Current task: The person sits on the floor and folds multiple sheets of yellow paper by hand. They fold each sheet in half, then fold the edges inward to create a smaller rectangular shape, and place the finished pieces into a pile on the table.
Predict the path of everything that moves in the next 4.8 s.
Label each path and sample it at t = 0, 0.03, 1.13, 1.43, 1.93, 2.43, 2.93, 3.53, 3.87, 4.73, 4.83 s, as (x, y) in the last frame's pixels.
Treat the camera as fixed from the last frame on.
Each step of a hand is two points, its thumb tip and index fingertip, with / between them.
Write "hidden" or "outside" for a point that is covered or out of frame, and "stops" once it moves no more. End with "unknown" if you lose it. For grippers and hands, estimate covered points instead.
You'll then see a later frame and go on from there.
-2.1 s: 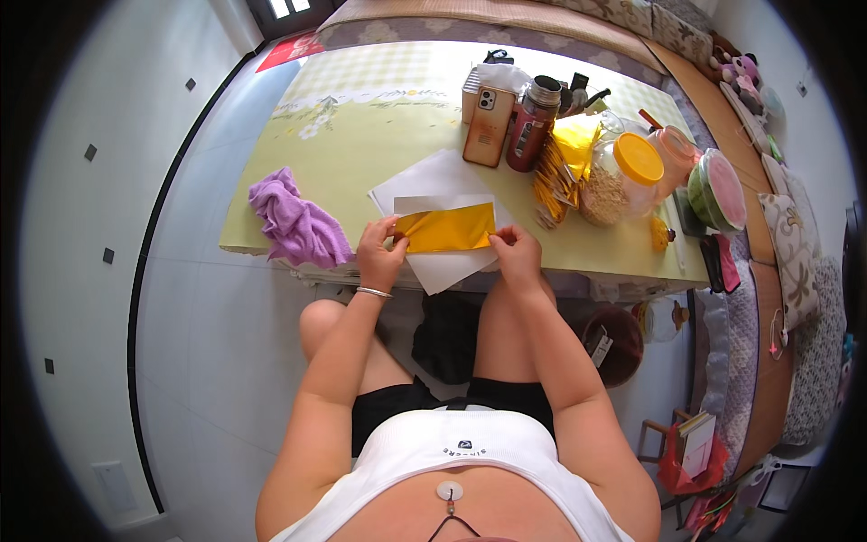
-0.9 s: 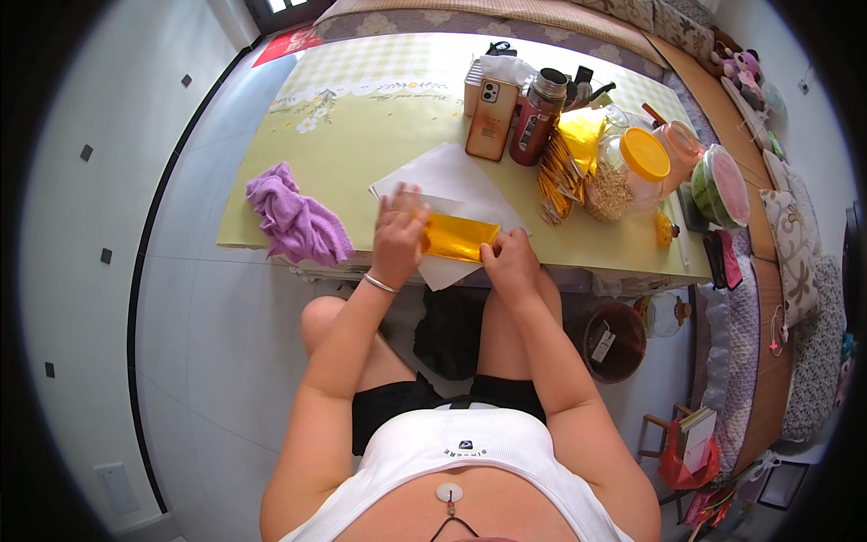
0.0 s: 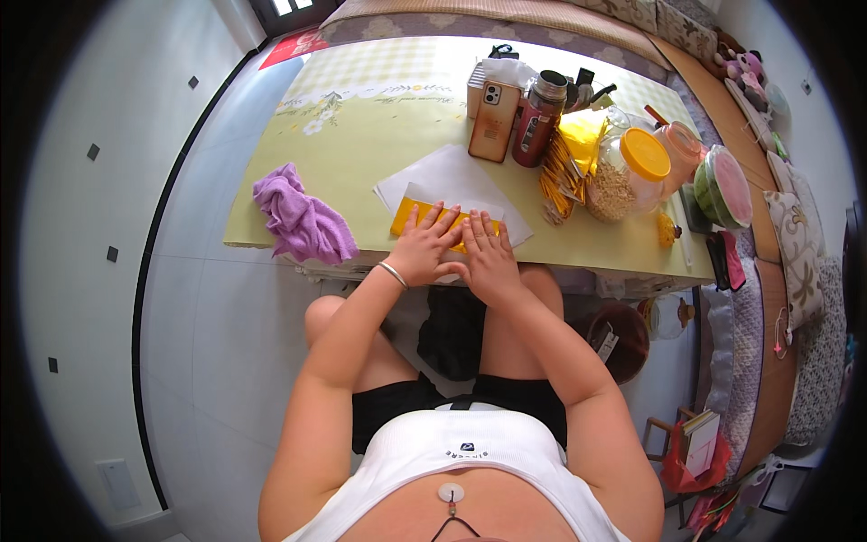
left hand: (461, 265)/(465, 219) (460, 265)/(464, 217) (459, 248)/(451, 238) (458, 240)/(449, 234) (454, 231)/(445, 234) (453, 229)/(443, 233) (402, 240)/(412, 230) (420, 258)/(428, 250) (415, 246)/(419, 241) (414, 226)/(415, 215) (414, 227)/(414, 216)
right hand: (455, 263)/(470, 220) (452, 265)/(467, 219) (474, 241)/(476, 235) (472, 230)/(473, 227) (473, 245)/(472, 210) (455, 269)/(461, 222) (456, 286)/(441, 247) (472, 240)/(474, 239) (439, 258)/(446, 246) (444, 231)/(451, 223) (444, 234)/(443, 219)

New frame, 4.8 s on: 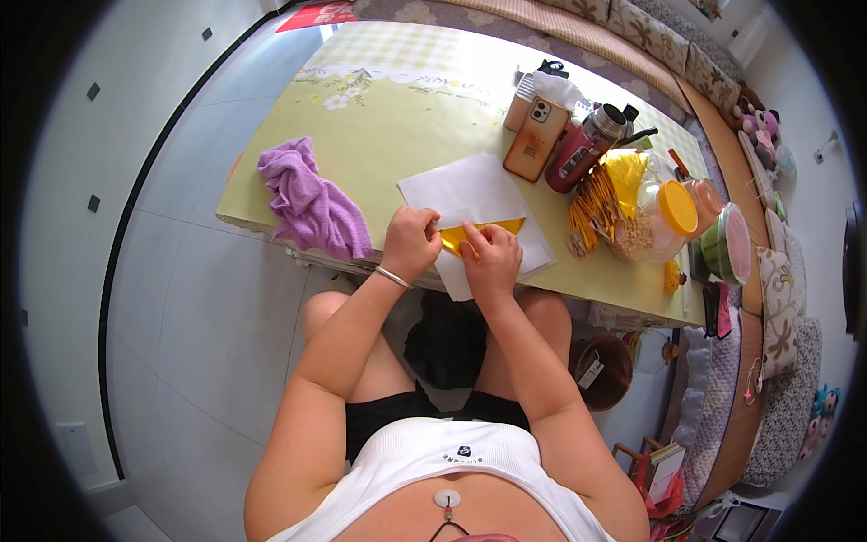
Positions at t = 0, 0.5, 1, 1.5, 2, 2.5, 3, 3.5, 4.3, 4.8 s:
gold foil paper sheet with white back: (465, 236) (468, 235) (473, 237) (470, 237) (472, 244) (472, 240) (473, 205) (458, 200) (570, 191) (609, 172)
left hand: (434, 232)/(436, 220) (450, 254)/(449, 248) (448, 239)/(444, 206) (450, 238)/(445, 208) (456, 245)/(462, 231) (436, 244)/(438, 233) (425, 223)/(425, 212) (410, 213)/(411, 207) (522, 222)/(515, 220) (608, 197)/(600, 200)
right hand: (464, 245)/(467, 229) (469, 252)/(467, 231) (499, 224)/(482, 187) (488, 216)/(480, 201) (491, 236)/(482, 221) (508, 252)/(506, 219) (514, 209)/(517, 204) (501, 216)/(501, 208) (651, 227)/(632, 209) (637, 274)/(634, 267)

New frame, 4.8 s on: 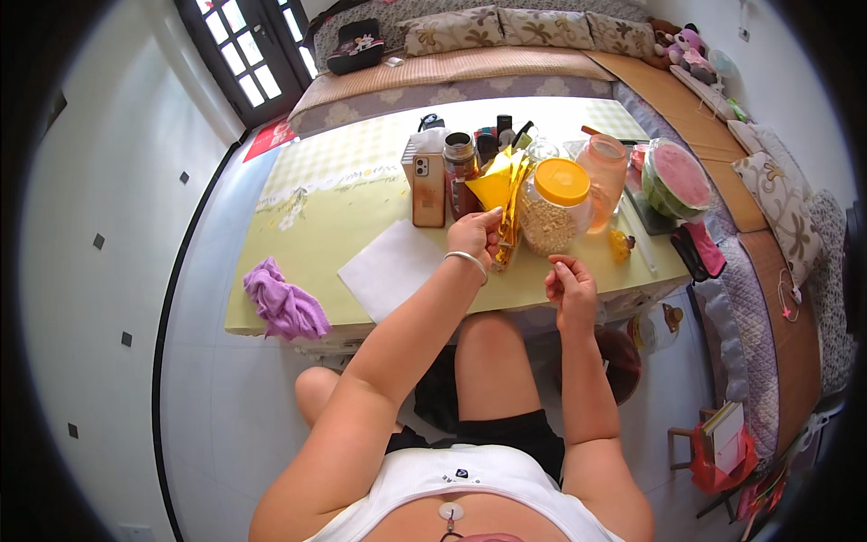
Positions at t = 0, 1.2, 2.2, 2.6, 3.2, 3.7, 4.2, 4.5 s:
gold foil paper sheet with white back: (397, 271) (393, 278) (374, 280) (380, 276) (382, 279) stops
left hand: (498, 209)/(493, 215) (390, 315)/(384, 301) (366, 305)/(367, 303) (368, 293)/(361, 301) (367, 291)/(353, 284) (402, 316)/(400, 287) (368, 298)/(353, 279) (362, 285)/(355, 276)
right hand: (559, 262)/(552, 258) (443, 316)/(433, 308) (443, 292)/(434, 275) (431, 269)/(445, 272) (433, 268)/(445, 270) (433, 268)/(442, 247) (449, 279)/(456, 253) (428, 273)/(438, 251)

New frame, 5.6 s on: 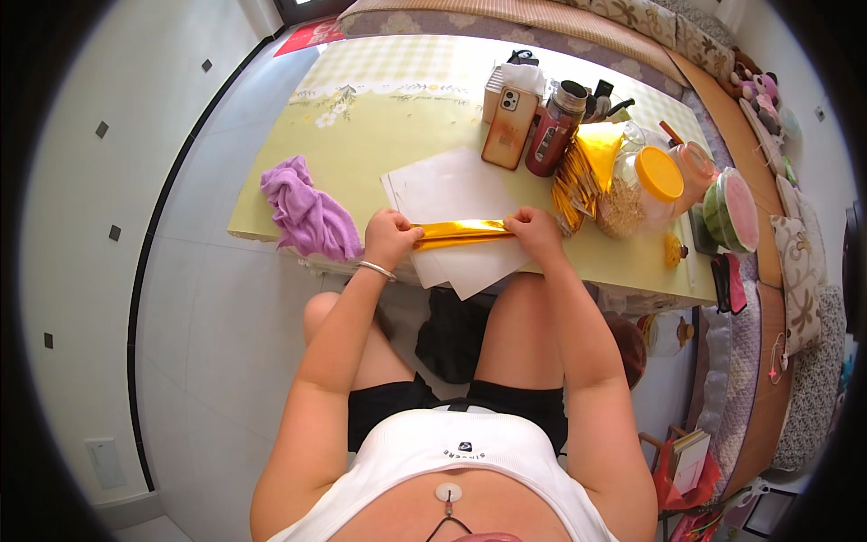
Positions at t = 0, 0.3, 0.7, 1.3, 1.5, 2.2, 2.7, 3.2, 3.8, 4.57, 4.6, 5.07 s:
gold foil paper sheet with white back: (461, 233) (464, 235) (466, 237) (461, 237) (463, 235) (447, 215) (442, 220) (451, 233) (454, 245) stops
left hand: (418, 232)/(407, 234) (422, 239)/(409, 240) (430, 239)/(438, 219) (389, 264)/(416, 238) (443, 252)/(435, 242) (431, 221)/(440, 227) (440, 284)/(446, 249) (424, 266)/(421, 260) (425, 246)/(417, 244) (464, 285)/(455, 240) (464, 285)/(455, 240) (459, 290)/(458, 246)
right hand: (505, 220)/(513, 227) (509, 225)/(514, 228) (507, 226)/(514, 222) (510, 247)/(509, 224) (506, 241)/(507, 237) (511, 271)/(503, 229) (493, 268)/(487, 243) (488, 266)/(488, 266) (487, 242)/(496, 238) (490, 236)/(497, 237) (490, 236)/(497, 237) (467, 261)/(469, 226)

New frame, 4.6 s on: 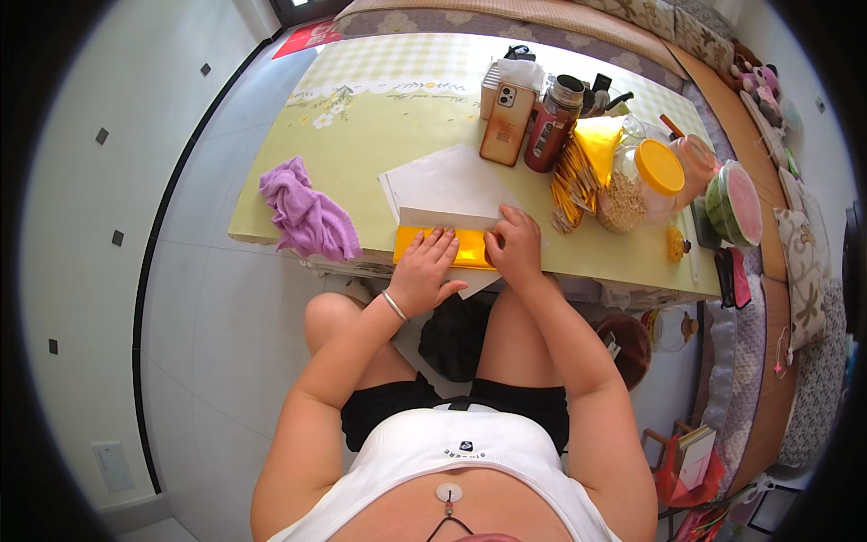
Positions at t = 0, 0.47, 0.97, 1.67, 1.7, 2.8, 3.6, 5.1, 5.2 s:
gold foil paper sheet with white back: (450, 243) (449, 241) (450, 239) (449, 226) (449, 225) (442, 215) (447, 243) stops
left hand: (464, 284)/(455, 238) (460, 289)/(458, 245) (436, 261)/(441, 232) (403, 225)/(401, 204) (409, 227)/(408, 207) (458, 232)/(449, 238) (416, 262)/(428, 251) (422, 278)/(437, 247) (422, 280)/(446, 253)
right hand: (490, 234)/(497, 235) (467, 260)/(469, 225) (457, 267)/(452, 239) (482, 265)/(482, 239) (481, 265)/(481, 239) (452, 282)/(467, 230) (484, 267)/(476, 253) (455, 262)/(444, 237) (456, 263)/(445, 237)

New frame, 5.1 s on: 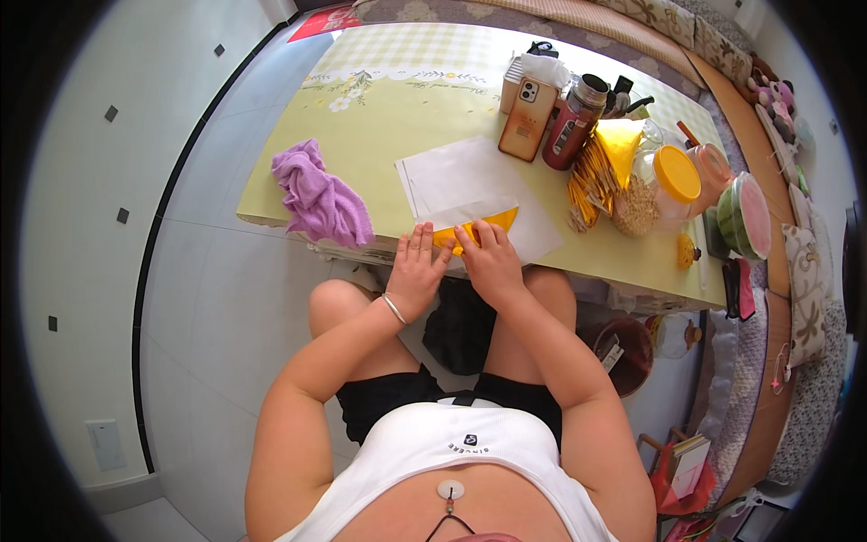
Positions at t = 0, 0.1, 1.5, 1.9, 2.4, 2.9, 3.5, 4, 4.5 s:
gold foil paper sheet with white back: (462, 232) (463, 233) (474, 239) (477, 235) (469, 202) (456, 189) (472, 207) (514, 201) (611, 131)
left hand: (434, 267)/(452, 237) (434, 270)/(460, 243) (448, 255)/(449, 233) (443, 250)/(450, 228) (427, 213)/(424, 209) (410, 195)/(413, 187) (428, 211)/(427, 211) (467, 228)/(467, 229) (593, 154)/(588, 155)
right hand: (469, 253)/(459, 227) (470, 254)/(461, 227) (509, 240)/(501, 217) (517, 240)/(507, 211) (516, 212)/(516, 206) (503, 202)/(501, 198) (517, 220)/(513, 216) (571, 233)/(558, 225) (513, 253)/(508, 246)

